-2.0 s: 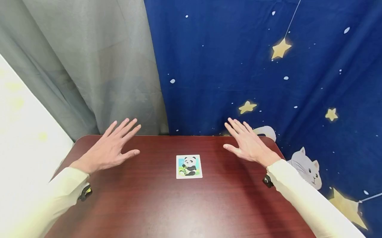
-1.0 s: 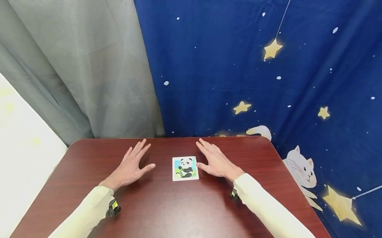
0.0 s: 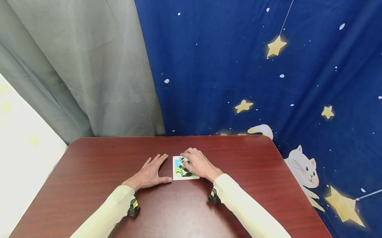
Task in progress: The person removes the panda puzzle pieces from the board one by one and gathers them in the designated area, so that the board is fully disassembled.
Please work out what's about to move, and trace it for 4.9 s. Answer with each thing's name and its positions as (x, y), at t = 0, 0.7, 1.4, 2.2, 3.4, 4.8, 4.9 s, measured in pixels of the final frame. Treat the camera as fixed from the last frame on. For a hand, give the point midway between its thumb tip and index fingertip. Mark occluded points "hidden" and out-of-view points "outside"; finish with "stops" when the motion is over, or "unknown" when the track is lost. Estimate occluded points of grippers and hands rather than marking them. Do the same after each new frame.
light blue corner puzzle piece: (178, 162) (178, 162) (179, 161) (179, 160) (179, 159) (195, 153) (199, 153)
right hand: (178, 159) (177, 161) (175, 163) (175, 161) (173, 160) (191, 153) (195, 153)

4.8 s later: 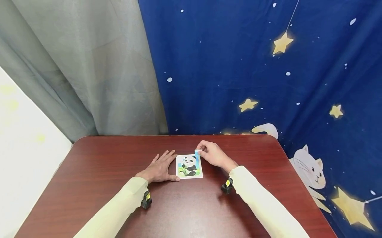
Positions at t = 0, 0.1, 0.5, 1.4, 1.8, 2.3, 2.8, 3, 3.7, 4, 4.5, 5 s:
light blue corner puzzle piece: (198, 153) (202, 153) (210, 154) stops
right hand: (194, 152) (198, 153) (207, 154) (208, 154) (204, 150) (190, 156) (186, 159) stops

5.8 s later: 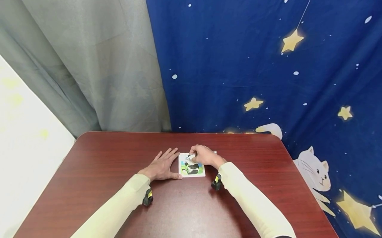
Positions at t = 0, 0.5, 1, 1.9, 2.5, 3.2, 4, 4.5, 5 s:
white panda-head puzzle piece: (192, 157) (192, 158) (192, 155) (210, 152) (224, 152) (226, 154) (225, 154) hidden hidden
right hand: (188, 159) (188, 160) (188, 157) (209, 153) (223, 153) (225, 154) (224, 154) (217, 152) (205, 154)

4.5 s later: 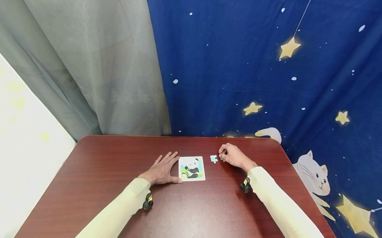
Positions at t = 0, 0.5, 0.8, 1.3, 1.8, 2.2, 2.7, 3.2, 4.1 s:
blue corner puzzle piece with panda ear: (198, 162) (198, 162) (198, 162) (198, 162) (198, 162) (199, 161) (198, 161) (197, 160) (210, 157)
right hand: (217, 156) (205, 157) (199, 160) (196, 162) (193, 163) (193, 163) (193, 162) (191, 162) (205, 159)

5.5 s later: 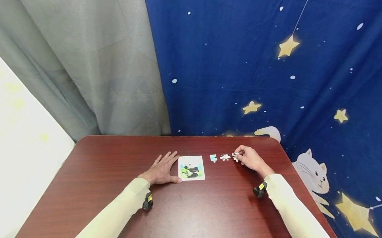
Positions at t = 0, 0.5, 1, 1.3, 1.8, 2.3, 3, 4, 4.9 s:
right hand: (233, 156) (233, 156) (233, 156) (232, 155) (217, 154) (198, 161) (184, 166) (181, 169) (180, 168)

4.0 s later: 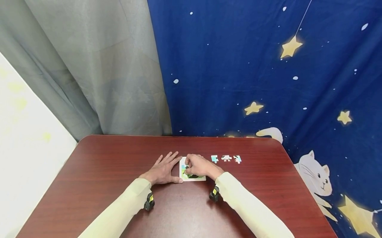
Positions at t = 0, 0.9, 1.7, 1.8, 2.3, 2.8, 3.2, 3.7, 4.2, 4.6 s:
blue-green edge puzzle piece: (184, 168) (185, 167) (187, 167) (188, 166) (193, 159) (204, 166) (214, 168) stops
right hand: (182, 170) (181, 169) (181, 171) (182, 170) (188, 162) (201, 167) (210, 168) (213, 168) stops

